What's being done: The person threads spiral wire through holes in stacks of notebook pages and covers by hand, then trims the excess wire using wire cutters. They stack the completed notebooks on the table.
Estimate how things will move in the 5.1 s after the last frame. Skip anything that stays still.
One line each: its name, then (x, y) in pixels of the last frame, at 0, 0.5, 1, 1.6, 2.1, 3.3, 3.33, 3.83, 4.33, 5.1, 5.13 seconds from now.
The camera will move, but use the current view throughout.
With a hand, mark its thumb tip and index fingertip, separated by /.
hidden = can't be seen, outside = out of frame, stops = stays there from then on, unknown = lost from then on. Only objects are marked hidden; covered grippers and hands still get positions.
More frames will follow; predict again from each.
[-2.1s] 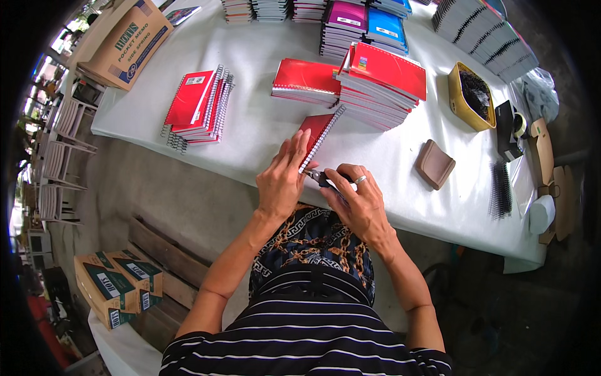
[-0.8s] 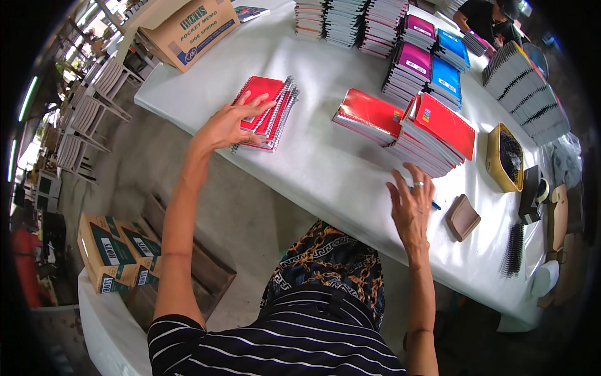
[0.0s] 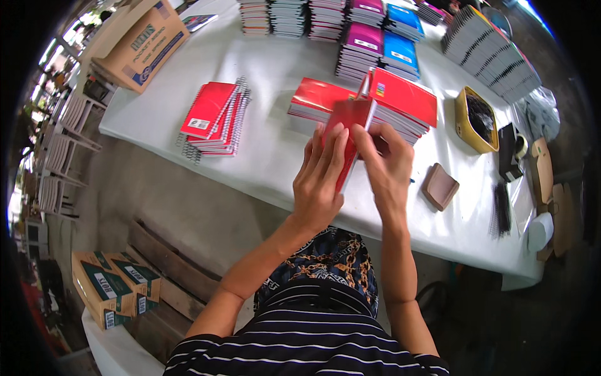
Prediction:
brown curved pad: (439, 187) (439, 187) (439, 187) (439, 187) (439, 187) (441, 187) (441, 187) (405, 199) (398, 191) (422, 187) (426, 182)
red pocket notebook: (346, 138) (347, 184) (346, 186) (352, 188) (345, 186) (348, 191) (347, 191) (339, 191) (339, 191) (336, 188) (335, 187)
black spiral wire coil: hidden hidden hidden (498, 207) (468, 171) (407, 207) (407, 203) (399, 215) (385, 201) (394, 209) (391, 214)
left hand: (342, 165)/(339, 130) (344, 188)/(328, 134) (364, 193)/(384, 164) (368, 195)/(386, 163) (365, 194)/(381, 163) (375, 208)/(396, 179) (371, 206)/(392, 178) (355, 204)/(377, 160) (354, 206)/(375, 152) (355, 211)/(382, 191) (355, 212)/(382, 191)
right hand: (354, 135)/(358, 137) (355, 192)/(367, 181) (463, 182)/(473, 175) (498, 193)/(500, 191) (461, 170)/(461, 156) (428, 211)/(434, 184) (428, 210)/(434, 184) (407, 201)/(385, 186) (396, 196)/(379, 181) (425, 190)/(417, 179) (426, 190)/(423, 177)

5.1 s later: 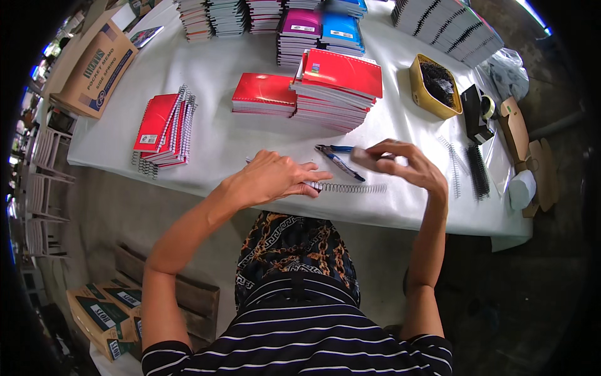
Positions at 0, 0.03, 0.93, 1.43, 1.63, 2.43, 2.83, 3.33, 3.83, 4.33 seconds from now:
blue-handled wire cutters: (339, 158) (339, 158) (339, 158) (339, 158) (339, 158) (339, 158) (339, 158) (339, 158) (339, 158) (314, 184)
brown curved pad: (374, 161) (378, 155) (394, 143) (319, 164) (318, 160) (329, 150) (329, 144) (353, 145) (425, 160) (425, 160)
red pocket notebook: (284, 177) (283, 177) (277, 181) (274, 164) (274, 162) (299, 157) (310, 158) (314, 159) (313, 169) (260, 155)
black spiral wire coil: (349, 188) (347, 193) (336, 213) (332, 186) (330, 182) (335, 170) (326, 160) (324, 157) (321, 171) (278, 153)
left hand: (309, 197)/(333, 172) (309, 198)/(333, 172) (306, 204)/(329, 172) (294, 179)/(308, 133) (295, 177)/(307, 129) (295, 157)/(284, 106) (299, 156)/(291, 108) (300, 162)/(301, 121) (294, 171)/(303, 142) (283, 177)/(275, 146)
right hand: (379, 163)/(371, 153) (381, 163)/(377, 150) (389, 160)/(392, 140) (332, 167)/(318, 157) (330, 168)/(315, 154) (338, 151)/(319, 142) (338, 145)/(320, 138) (365, 149)/(352, 137) (370, 142)/(366, 136) (315, 190)/(318, 170)

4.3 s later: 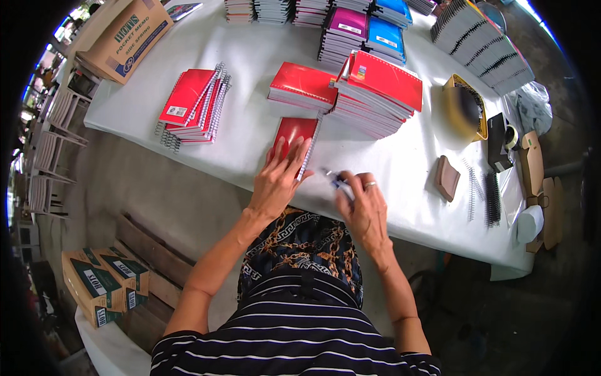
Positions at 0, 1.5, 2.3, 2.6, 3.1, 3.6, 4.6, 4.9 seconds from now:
blue-handled wire cutters: (342, 185) (366, 154) stops
red pocket notebook: (292, 147) (173, 56) (188, 96) stops
red pocket notebook: (306, 82) (306, 82) (301, 81) (300, 84) (341, 161) (338, 164) (336, 165) (332, 165)
black spiral wire coil: (310, 149) hidden (167, 103) (167, 103) (167, 103) hidden hidden hidden
left hand: (311, 173)/(309, 140) (138, 54)/(160, 34) (170, 85)/(152, 64) (246, 124)/(216, 83) (323, 171)/(344, 144) (349, 180)/(358, 125) (344, 174)/(369, 144) (343, 175)/(370, 146)
right hand: (340, 192)/(347, 172) (188, 77)/(180, 53) (288, 91)/(290, 63) (302, 98)/(298, 76) (358, 165)/(381, 131) (337, 178)/(345, 165) (390, 176)/(387, 163) (376, 180)/(374, 170)

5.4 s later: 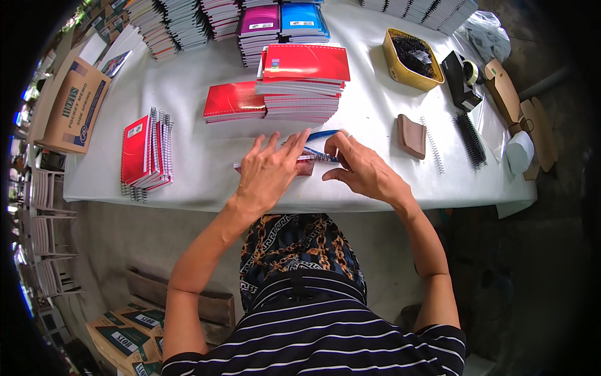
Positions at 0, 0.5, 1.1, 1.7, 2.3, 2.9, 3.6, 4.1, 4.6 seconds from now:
blue-handled wire cutters: (316, 143) (316, 143) (316, 143) (316, 143) (316, 143) (316, 143) (316, 143) (321, 138) (273, 193)
brown curved pad: (411, 136) (411, 137) (306, 160) (294, 155) (301, 144) (284, 138) (388, 136) stops
red pocket notebook: (274, 168) (271, 180) (270, 173) (266, 166) (277, 162) (281, 161) (238, 155) (253, 157) (253, 154)
black spiral wire coil: (331, 159) (323, 193) (333, 177) (319, 174) (314, 158) (297, 155) (247, 152) (268, 155) (264, 150)
left hand: (300, 168)/(311, 130) (306, 198)/(324, 160) (292, 187)/(294, 126) (280, 177)/(278, 119) (280, 166)/(250, 107) (275, 161)/(239, 110) (245, 172)/(241, 140) (267, 179)/(252, 147) (262, 177)/(246, 144)
right hand: (330, 162)/(330, 153) (408, 161)/(400, 122) (311, 166)/(298, 155) (308, 160)/(289, 148) (310, 141)/(282, 137) (283, 142)/(268, 138) (347, 143)/(348, 130) (320, 153)/(312, 131) (282, 204)/(268, 188)

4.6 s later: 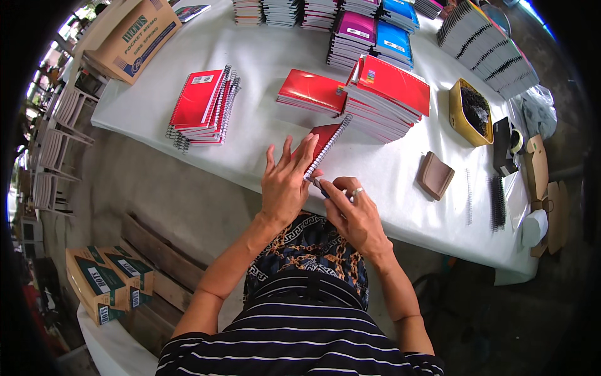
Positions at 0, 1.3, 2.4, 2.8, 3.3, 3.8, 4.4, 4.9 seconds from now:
blue-handled wire cutters: (329, 191) (374, 158) stops
brown curved pad: (435, 176) (435, 176) (435, 176) (435, 176) (435, 176) (435, 176) (362, 171) (351, 163)
red pocket notebook: (318, 148) (196, 94) stops
red pocket notebook: (314, 90) (308, 112) (320, 171) (318, 167) (317, 167) (309, 176) (319, 170) (321, 169)
black spiral wire coil: (328, 148) (214, 88) stops
black spiral wire coil: (469, 197) (469, 197) (470, 191) (388, 174) (377, 177) (361, 208) (379, 192) (376, 183)
left hand: (315, 173)/(315, 136) (322, 149)/(300, 111) (355, 181)/(367, 150) (348, 181)/(367, 147) (353, 182)/(368, 147) (339, 203)/(358, 183) (328, 182)/(353, 137) (330, 177)/(352, 130)
right hand: (329, 203)/(323, 184) (316, 112)/(323, 111) (463, 178)/(467, 173) (374, 179)/(374, 166) (369, 183)/(372, 168) (408, 201)/(412, 174) (388, 186)/(369, 171) (375, 175)/(361, 162)

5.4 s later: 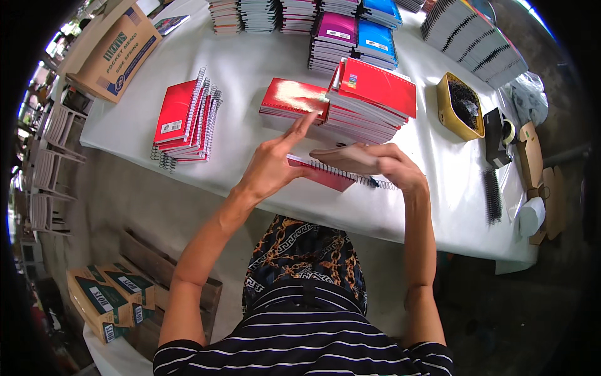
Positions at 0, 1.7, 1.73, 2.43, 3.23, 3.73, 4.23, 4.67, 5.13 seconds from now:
blue-handled wire cutters: (364, 172) (364, 172) (358, 155) (304, 196) (352, 163) stops
brown curved pad: (346, 158) (429, 174) stops
red pocket notebook: (320, 174) (288, 155) (289, 154) (290, 151) (179, 95) (172, 114) stops
red pocket notebook: (296, 98) (296, 98) (296, 98) (296, 98) (296, 98) (293, 100) (285, 123) (312, 178) (300, 183)
black spiral wire coil: (352, 176) (297, 154) (298, 153) (300, 151) (176, 77) (155, 121) (155, 121) (155, 121) hidden
left hand: (320, 175)/(314, 109) (290, 169)/(281, 138) (292, 170)/(283, 140) (291, 170)/(292, 138) (130, 119)/(147, 70) (167, 104)/(159, 82) (301, 174)/(278, 128) (300, 185)/(307, 144) (327, 192)/(341, 159)
right hand: (355, 172)/(342, 158) (351, 166)/(362, 149) (352, 166)/(362, 150) (302, 205)/(302, 188) (221, 116)/(228, 72) (267, 107)/(260, 89) (298, 120)/(293, 121) (322, 187)/(329, 173) (432, 165)/(444, 151)

